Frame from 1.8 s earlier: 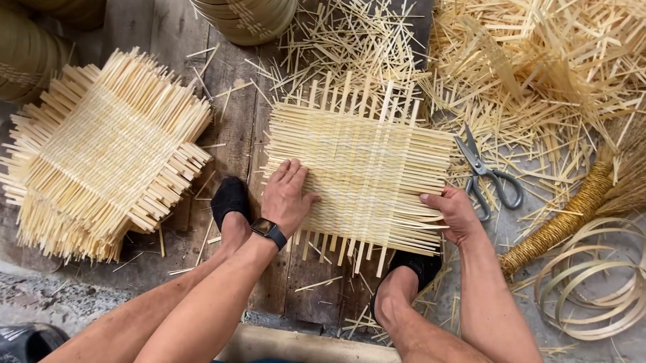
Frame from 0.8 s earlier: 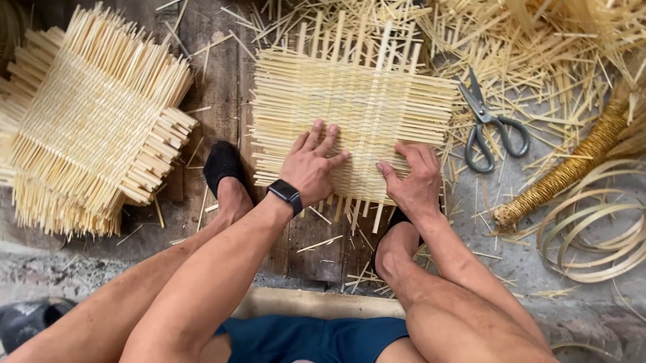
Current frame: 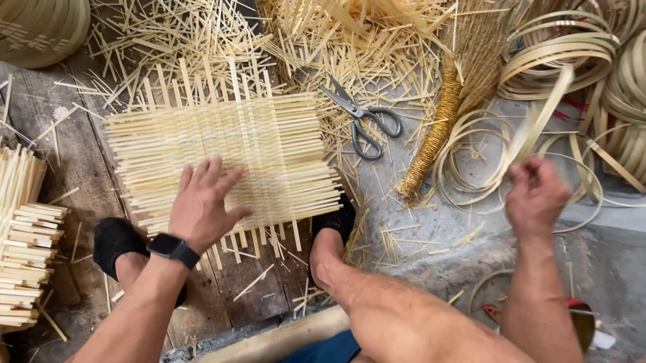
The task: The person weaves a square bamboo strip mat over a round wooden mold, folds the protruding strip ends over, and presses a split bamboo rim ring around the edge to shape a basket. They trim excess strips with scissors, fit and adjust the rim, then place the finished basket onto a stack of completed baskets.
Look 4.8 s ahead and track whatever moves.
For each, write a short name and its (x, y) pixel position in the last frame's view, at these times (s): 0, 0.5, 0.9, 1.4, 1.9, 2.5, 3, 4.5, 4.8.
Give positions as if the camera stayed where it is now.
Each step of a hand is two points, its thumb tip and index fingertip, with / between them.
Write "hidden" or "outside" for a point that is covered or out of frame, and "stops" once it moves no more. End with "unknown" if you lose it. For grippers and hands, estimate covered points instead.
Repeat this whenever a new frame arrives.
split bamboo rim ring: (540, 116) (315, 120) (288, 128) (238, 141) (177, 194) (267, 255) (235, 205) (225, 175) (230, 173)
left hand: (253, 211)/(245, 168) (301, 207)/(304, 190) (283, 257)/(260, 204) (117, 150)/(157, 152) (86, 160)/(100, 192) (176, 150)/(224, 202) (150, 145)/(170, 175) (156, 179)/(152, 176) (170, 183)/(163, 174)
right hand: (519, 165)/(518, 162) (424, 80)/(394, 98) (360, 49)/(351, 91) (321, 73)/(316, 112) (211, 199)/(201, 183) (207, 201)/(207, 175) (291, 132)/(285, 152) (278, 152)/(280, 144) (279, 156)/(284, 147)

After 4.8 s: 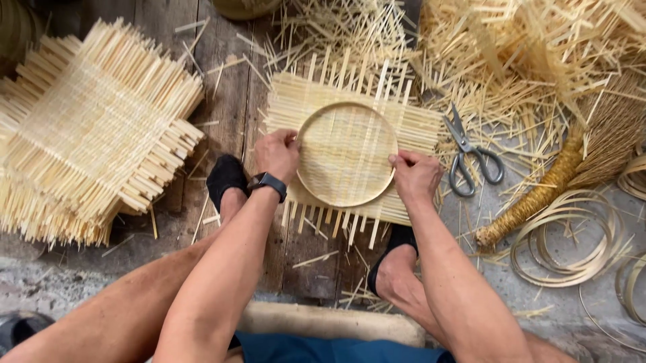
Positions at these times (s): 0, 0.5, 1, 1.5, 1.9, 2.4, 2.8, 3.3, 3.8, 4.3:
woven bamboo mat: (348, 149) (348, 149) (348, 149) (334, 146) (344, 127) (336, 140) (340, 153) (344, 141) (350, 139) (370, 153)
round wooden mold: hidden hidden hidden hidden hidden hidden hidden (333, 138) (338, 143) (358, 157)
gray metal scissors: (465, 148) (465, 148) (465, 148) (465, 148) (465, 148) (465, 148) (465, 148) (446, 155) (442, 170) (435, 183)
left hand: (296, 141)/(294, 132) (296, 152)/(294, 144) (295, 154)/(290, 146) (290, 144)/(286, 142) (340, 99)/(339, 97) (337, 97)/(332, 113) (340, 115)/(324, 106) (317, 182)/(332, 175) (352, 158)/(337, 117) (371, 187)/(355, 128)
right hand: (394, 157)/(400, 151) (393, 149)/(397, 146) (389, 151)/(394, 146) (360, 162)/(376, 133) (313, 190)/(316, 153) (351, 105)/(352, 113) (422, 92)/(406, 100) (452, 182)/(458, 175) (442, 199)/(449, 192) (428, 192)/(445, 181)

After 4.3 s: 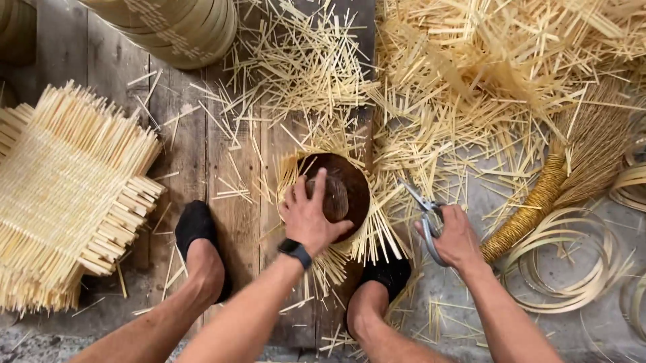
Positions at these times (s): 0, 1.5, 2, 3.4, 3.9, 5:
woven bamboo mat: (331, 202) (327, 203) (316, 199) (323, 195) (317, 195) hidden
gray metal scissors: (427, 209) (394, 179) (390, 186) (371, 174) (392, 183) (386, 195)
left hand: (347, 227)/(322, 165) (346, 191)/(293, 142) (350, 211)/(301, 172) (331, 233)/(330, 174) (333, 229)/(335, 182) (342, 229)/(332, 174)
right hand: (417, 223)/(438, 206) (394, 192)/(417, 177) (404, 198)/(411, 192) (404, 188)/(410, 183) (416, 183)/(418, 179) (397, 192)/(403, 186)

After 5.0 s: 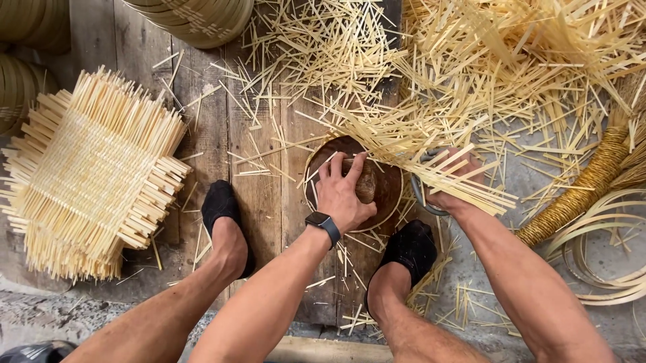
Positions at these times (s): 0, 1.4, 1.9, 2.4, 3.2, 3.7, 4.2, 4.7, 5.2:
split bamboo rim ring: (353, 185) (345, 182) (345, 182) (345, 182) (345, 182) (345, 182) (345, 182) (345, 182) (349, 172)
gray metal scissors: (418, 175) (439, 164) (448, 209) (546, 69) (498, 113) (557, 56) (510, 125) (473, 181) (475, 182)
heap of bamboo offcuts: (515, 50) (515, 50) (515, 50) outside (553, 7) outside outside (591, 9) (591, 9)
left hand: (371, 209)/(362, 152) (352, 219)/(370, 171) (365, 210)/(361, 159) (366, 208)/(356, 157) (367, 193)/(352, 170) (365, 176)/(349, 170) (360, 178)/(348, 171) (375, 135)/(359, 122) (364, 124)/(354, 122)
right hand: (429, 173)/(436, 166) (455, 168)/(455, 159) (456, 226)/(471, 224) (518, 84)/(567, 85) (489, 125)/(511, 134) (568, 32)/(587, 35) unknown

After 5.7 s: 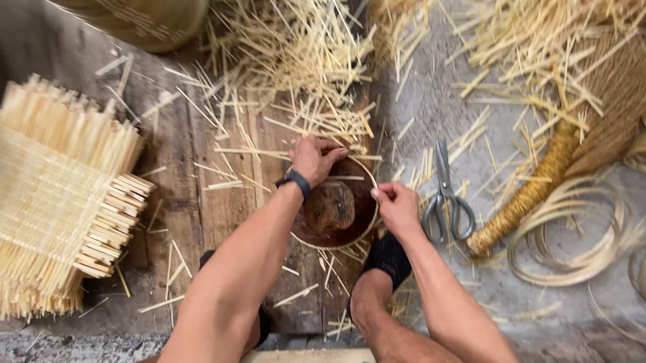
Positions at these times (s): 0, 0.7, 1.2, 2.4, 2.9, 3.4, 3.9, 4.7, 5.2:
woven bamboo mat: hidden hidden hidden (297, 171) outside outside hidden hidden hidden
woven bamboo mat: (48, 187) (48, 187) (48, 187) (48, 187) (48, 187) (48, 187) (48, 187) (44, 200) (321, 192)
split bamboo rim ring: (331, 200) (337, 206) (329, 191) (296, 173) outside outside hidden hidden hidden
round wooden mold: (331, 201) (336, 204) (328, 187) (432, 206) (425, 201) (422, 204) (319, 198) (313, 177) hidden
left hand: (345, 152)/(333, 143) (292, 193)/(292, 193) (298, 210)/(300, 203) (336, 198)/(332, 177) outside outside (290, 188)/(283, 174) (108, 219)/(113, 211) (325, 272)/(343, 261)
right hand: (374, 191)/(378, 191) (381, 210)/(379, 209) (366, 212)/(371, 210) (464, 211)/(443, 190) (459, 202)/(442, 183) (453, 208)/(441, 185) (375, 192)/(355, 183) (372, 202)/(364, 209) (416, 183)/(393, 181)

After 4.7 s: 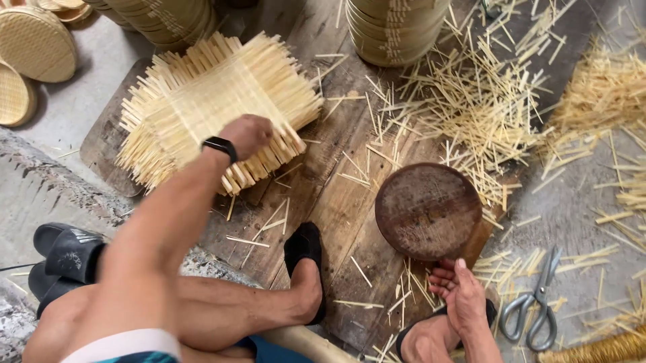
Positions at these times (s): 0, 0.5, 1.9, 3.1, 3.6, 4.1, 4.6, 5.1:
woven bamboo mat: (224, 103) (441, 228) (466, 222) (449, 223) stops
split bamboo rim ring: hidden hidden hidden outside (559, 348) (512, 327) (477, 223) (462, 252)
left hand: (267, 143)/(270, 140) (407, 291)/(429, 292) (410, 233)/(402, 202) (587, 355)/(644, 322) (511, 207)/(536, 244) (491, 185)/(478, 239) (415, 164)/(424, 182) (420, 180)/(414, 198)
right hand: (463, 262)/(445, 264) (524, 268)/(496, 256) (471, 261)/(496, 253) outside (601, 290)/(597, 277) (508, 252)/(503, 245) (570, 259)/(567, 250) (548, 248)/(545, 231)

